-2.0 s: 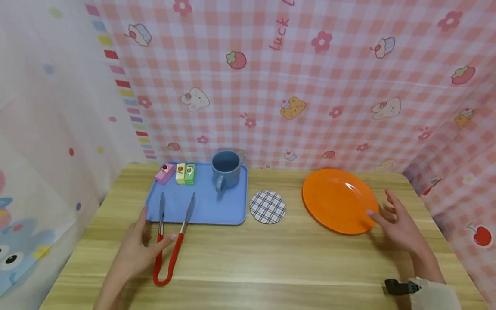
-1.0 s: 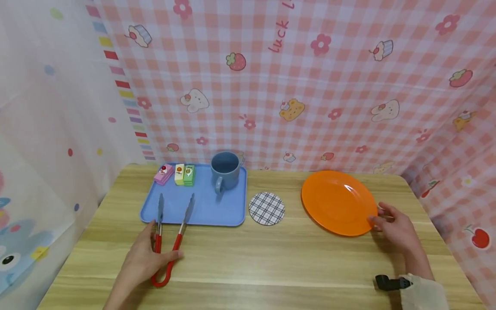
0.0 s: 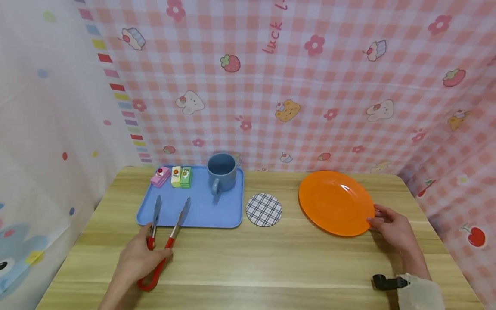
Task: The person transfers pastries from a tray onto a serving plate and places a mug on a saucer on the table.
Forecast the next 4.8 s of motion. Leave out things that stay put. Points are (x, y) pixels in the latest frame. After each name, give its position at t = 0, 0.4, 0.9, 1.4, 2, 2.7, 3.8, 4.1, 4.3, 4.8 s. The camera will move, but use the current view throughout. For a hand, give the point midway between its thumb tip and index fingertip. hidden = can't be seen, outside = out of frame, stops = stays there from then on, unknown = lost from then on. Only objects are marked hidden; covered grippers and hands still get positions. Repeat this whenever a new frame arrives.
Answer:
red-handled metal tongs: (160, 243) (158, 239) (157, 236) (155, 231) (151, 224) (148, 217) (140, 206) stops
left hand: (164, 232) (161, 230) (160, 226) (163, 224) (160, 219) (153, 213) (145, 204) stops

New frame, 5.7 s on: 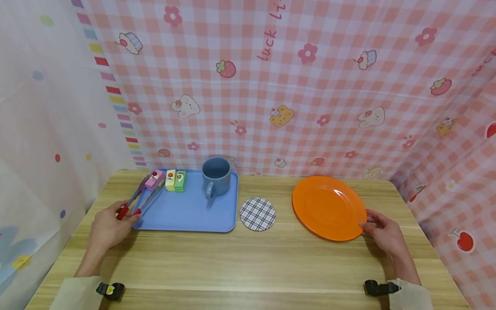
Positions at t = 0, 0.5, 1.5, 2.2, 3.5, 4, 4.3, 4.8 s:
red-handled metal tongs: (135, 204) (136, 204) (137, 204) (136, 205) (143, 205) (152, 203) (154, 202) (159, 202)
pink toy cake slice: (154, 179) (154, 179) (156, 179) (156, 178) (167, 173) (178, 171) (180, 170) (186, 170)
left hand: (137, 206) (137, 206) (138, 207) (139, 209) (148, 208) (155, 206) (158, 205) (163, 205)

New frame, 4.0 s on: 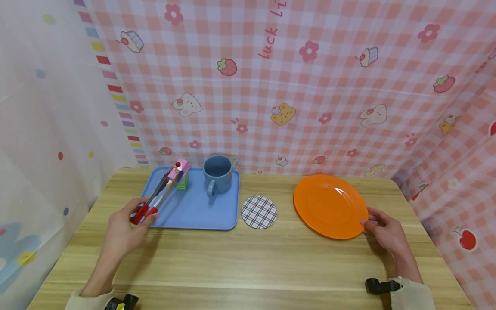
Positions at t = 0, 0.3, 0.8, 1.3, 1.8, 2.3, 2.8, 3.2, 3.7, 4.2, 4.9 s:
red-handled metal tongs: (153, 201) (156, 200) (161, 200) (168, 200) (178, 203) (189, 203) (200, 204) (209, 204) (217, 203) (225, 204) (243, 200)
pink toy cake slice: (179, 169) (181, 169) (188, 168) (196, 168) (208, 170) (219, 172) (229, 174) (239, 177) (246, 178) (254, 180) (270, 177)
left hand: (157, 204) (159, 203) (165, 203) (171, 203) (180, 206) (191, 207) (201, 207) (210, 209) (218, 208) (225, 209) (241, 204)

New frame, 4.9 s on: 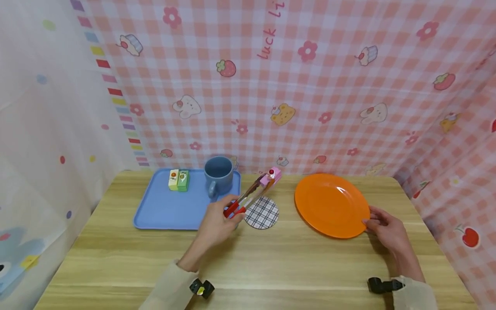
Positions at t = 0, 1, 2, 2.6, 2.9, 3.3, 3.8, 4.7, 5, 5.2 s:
red-handled metal tongs: (244, 201) (262, 200) (280, 198) (290, 199) (294, 200) (298, 199) (300, 199) (294, 204) (292, 205) (291, 206)
pink toy cake slice: (270, 177) (287, 180) (303, 182) (313, 185) (316, 186) (319, 187) stops
left hand: (243, 205) (260, 203) (276, 202) (285, 202) (287, 203) (291, 203) (291, 204) (291, 203) stops

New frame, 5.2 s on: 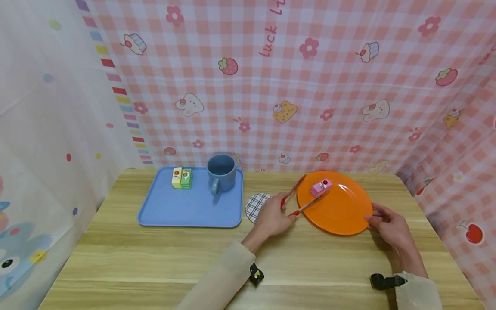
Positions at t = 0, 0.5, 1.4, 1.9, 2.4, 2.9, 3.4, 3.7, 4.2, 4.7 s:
red-handled metal tongs: (293, 203) (288, 206) (275, 206) (260, 199) (243, 196) (230, 191) (213, 186) (204, 184) (189, 182) (177, 183)
left hand: (290, 203) (286, 208) (274, 204) (261, 198) (245, 196) (233, 190) (217, 184) (208, 182) (193, 181) (182, 181)

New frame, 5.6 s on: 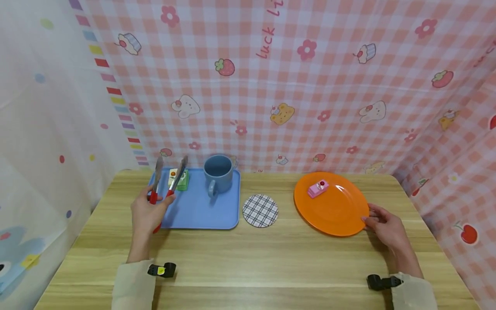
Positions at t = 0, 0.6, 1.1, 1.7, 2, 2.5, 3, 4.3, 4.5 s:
red-handled metal tongs: (163, 191) (160, 195) (160, 198) (161, 201) (164, 201) (164, 202) (163, 201) (166, 191) (168, 190)
yellow toy cake slice: (173, 177) (173, 177) (173, 177) (173, 177) (174, 178) (173, 178) (174, 176) (182, 162) (185, 160)
left hand: (168, 190) (166, 193) (164, 196) (164, 199) (167, 201) (167, 203) (167, 202) (171, 192) (173, 191)

